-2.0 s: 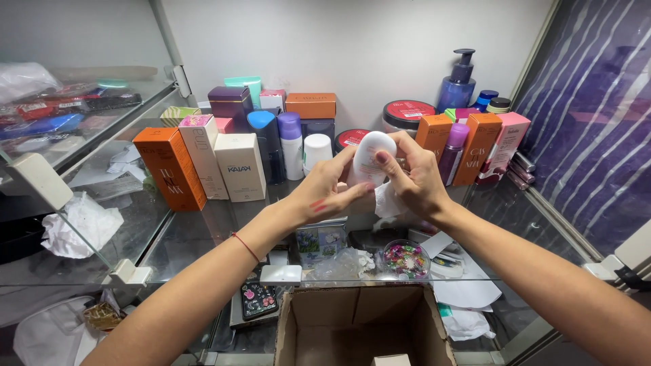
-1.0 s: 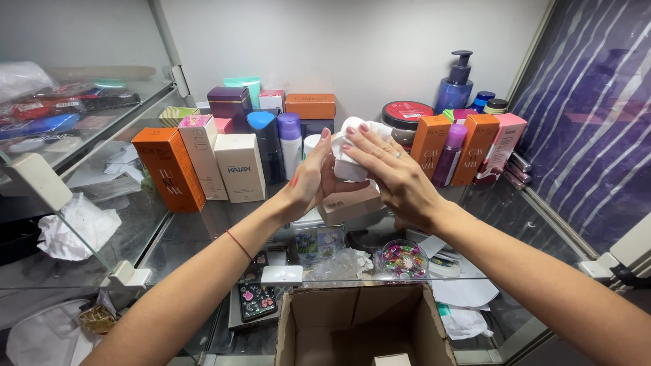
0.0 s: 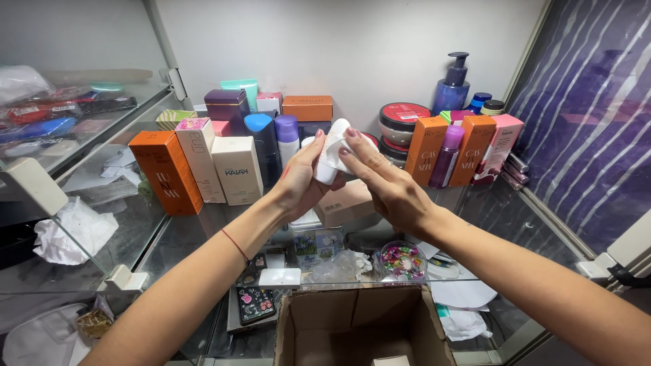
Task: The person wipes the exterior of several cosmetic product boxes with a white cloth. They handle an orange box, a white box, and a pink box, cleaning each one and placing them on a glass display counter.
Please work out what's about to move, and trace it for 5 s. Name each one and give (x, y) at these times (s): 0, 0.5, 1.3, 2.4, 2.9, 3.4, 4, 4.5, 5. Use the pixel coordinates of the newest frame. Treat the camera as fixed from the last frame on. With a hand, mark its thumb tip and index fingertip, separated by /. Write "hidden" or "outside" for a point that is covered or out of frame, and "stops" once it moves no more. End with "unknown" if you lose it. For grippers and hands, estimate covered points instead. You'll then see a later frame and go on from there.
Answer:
white oval sunscreen bottle: (331, 154) (341, 148) (320, 131) (324, 142) (340, 167) (349, 179) (399, 136) (391, 147) (385, 157)
white cloth: (337, 147) (339, 156) (335, 168) (371, 161) (381, 174) (391, 168) (403, 162) (399, 171) (394, 180)
cream sunscreen box: (346, 204) (346, 204) (346, 204) (346, 204) (346, 204) (346, 204) (363, 201) (354, 182) (354, 178)
left hand: (323, 131)/(345, 141) (316, 119)/(359, 139) (307, 118)/(332, 120) (314, 127)/(328, 122) (333, 134)/(355, 144) (315, 126)/(359, 155) (363, 215)/(368, 184) (351, 203)/(360, 156) (350, 197)/(366, 143)
right hand: (361, 173)/(337, 154) (346, 182)/(325, 165) (358, 182)/(335, 169) (375, 173)/(362, 165) (352, 178)/(360, 141) (355, 187)/(352, 165) (395, 132)/(407, 117) (390, 142)/(394, 127) (384, 145)/(378, 139)

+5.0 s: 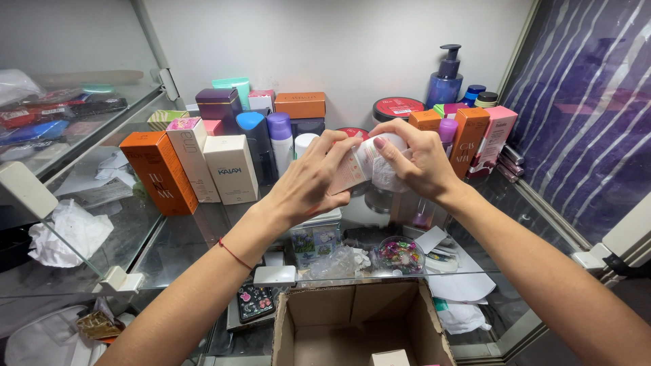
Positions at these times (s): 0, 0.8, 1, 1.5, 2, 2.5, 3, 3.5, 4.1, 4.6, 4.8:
white cloth: (388, 174) (390, 174) (388, 175) (377, 183) (373, 186) (373, 184) (374, 185) (371, 186) (393, 142) (380, 161) (358, 155)
cream sunscreen box: (344, 172) (340, 154) (341, 154) (337, 158) (336, 160) (336, 156) (340, 160) (341, 166) (353, 176) (344, 167) (341, 164)
left hand: (344, 192)/(359, 137) (348, 177)/(342, 124) (348, 179)/(342, 129) (349, 178)/(336, 137) (351, 176)/(340, 137) (350, 173)/(339, 129) (353, 177)/(341, 134) (356, 181)/(348, 143) (364, 187)/(373, 159) (360, 184)/(349, 143) (359, 173)/(347, 135)
right hand: (377, 139)/(371, 133) (368, 154)/(371, 119) (368, 156)/(367, 123) (358, 162)/(348, 144) (358, 160)/(346, 148) (362, 159)/(352, 138) (361, 155)/(350, 143) (360, 150)/(350, 143) (405, 120)/(397, 107) (358, 151)/(347, 146) (367, 151)/(356, 148)

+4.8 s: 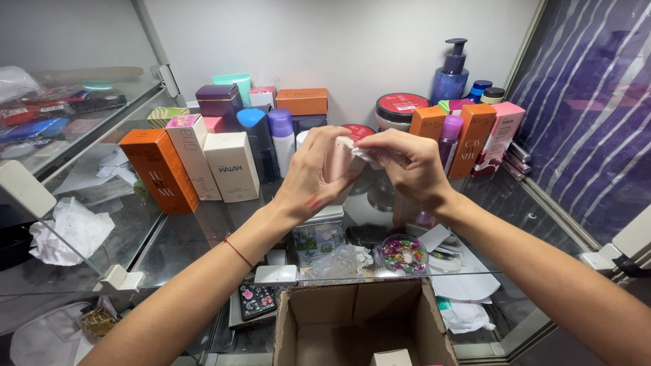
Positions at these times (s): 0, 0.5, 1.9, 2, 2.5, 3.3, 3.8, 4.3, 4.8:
white cloth: (361, 154) (359, 163) (373, 138) (380, 134) (350, 163) (361, 150) (384, 172) (382, 172) (376, 180)
cream sunscreen box: (343, 163) (340, 155) (337, 167) (336, 162) (304, 133) (313, 139) (342, 157) (347, 164) (296, 174)
left hand: (361, 171)/(349, 132) (342, 139)/(334, 119) (337, 141)/(342, 130) (334, 138)/(338, 129) (285, 109)/(291, 103) (303, 112)/(302, 105) (348, 148)/(345, 126) (353, 160)/(343, 135) (377, 183)/(378, 160)
right hand: (370, 149)/(359, 146) (347, 168)/(338, 146) (371, 140)/(369, 138) (376, 134)/(378, 132) (351, 170)/(346, 171) (361, 163)/(360, 167) (352, 163)/(358, 120) (349, 170)/(349, 129) (347, 178)/(350, 151)

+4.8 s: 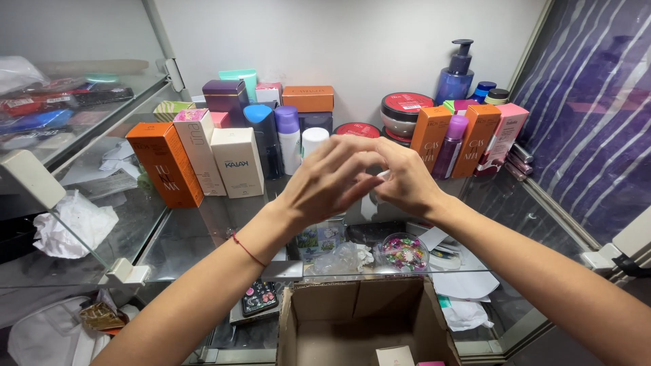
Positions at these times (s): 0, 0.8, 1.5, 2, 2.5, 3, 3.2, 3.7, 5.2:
cream sunscreen box: (303, 170) (220, 185) (206, 182) stops
magenta pink box: (431, 363) (431, 363) (431, 363) (431, 363) hidden hidden hidden (424, 332) (351, 157)
left hand: (385, 179)/(386, 157) (397, 255)/(412, 255) (389, 258)/(409, 245) (389, 240)/(401, 207) (390, 231)/(397, 200) (390, 225)/(397, 196) (391, 225)/(397, 195) (392, 223)/(397, 194) (352, 169)/(360, 124)
right hand: (353, 175)/(356, 148) (239, 195)/(211, 149) (287, 167)/(274, 142) (410, 353)/(417, 341) outside/(429, 363) (434, 355)/(424, 343) outside/(425, 360) (426, 349)/(410, 308) (366, 138)/(357, 126)

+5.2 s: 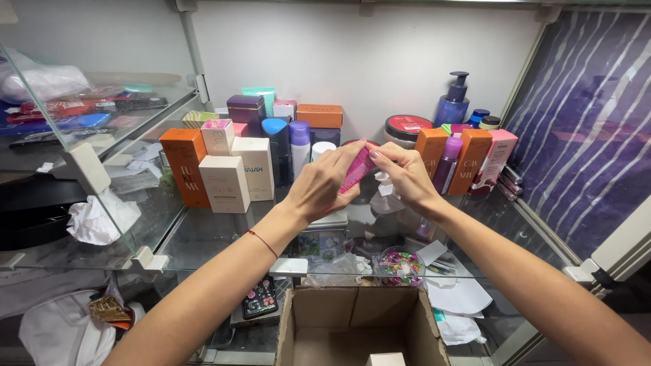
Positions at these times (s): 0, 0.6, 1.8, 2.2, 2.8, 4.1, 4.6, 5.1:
white cloth: (386, 187) (396, 179) (393, 197) (400, 179) (405, 180) (383, 131) (400, 126) (419, 120)
magenta pink box: (356, 170) (359, 173) (357, 182) (354, 169) (363, 197) (350, 191) stops
pink spray bottle: hidden hidden hidden (384, 149) (394, 161) (365, 162) (380, 167) (367, 142)
left hand: (357, 181)/(366, 140) (355, 186)/(370, 151) (353, 191)/(369, 164) (353, 188)/(363, 147) (362, 196)/(372, 180) (360, 170)/(366, 145) (361, 167)/(375, 152) (362, 161)/(362, 132)
right hand: (370, 153)/(363, 142) (398, 136)/(388, 127) (362, 183)/(363, 178) (414, 128)/(402, 128) (429, 128)/(408, 127) (373, 156)/(371, 136) (409, 141)/(391, 167) (423, 139)/(418, 121)

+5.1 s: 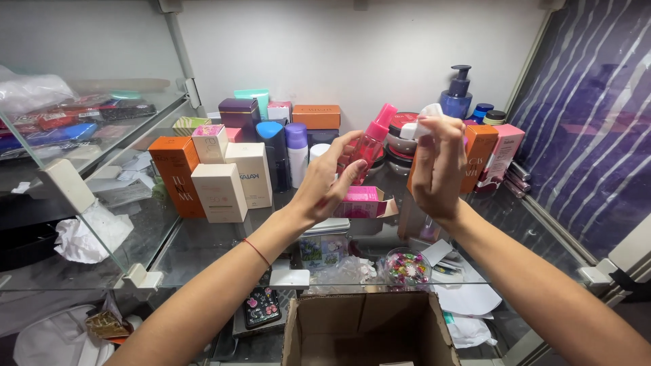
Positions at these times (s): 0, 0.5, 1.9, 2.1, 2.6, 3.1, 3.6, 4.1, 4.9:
white cloth: (424, 119) (341, 165) (350, 161) (349, 173) (381, 151) (393, 182) (434, 169) (427, 163) (409, 165)
magenta pink box: (360, 202) (360, 202) (360, 202) (360, 202) (360, 202) (360, 202) (369, 206) (363, 175) (367, 170)
pink spray bottle: (369, 143) (359, 127) (343, 127) (338, 131) (331, 124) (373, 170) (416, 153) (410, 140) hidden
left hand: (365, 164)/(363, 133) (336, 141)/(358, 131) (334, 125)/(354, 138) (327, 126)/(353, 136) (318, 123)/(343, 126) (363, 169)/(370, 142) (362, 217)/(372, 181) (367, 185)/(366, 153) (375, 181)/(372, 146)
right hand: (429, 138)/(424, 119) (357, 198)/(331, 176) (360, 191)/(335, 172) (345, 205)/(328, 199) (360, 195)/(355, 189) (390, 160)/(385, 150) (455, 121)/(443, 130) (432, 124)/(434, 125) (386, 148)/(392, 140)

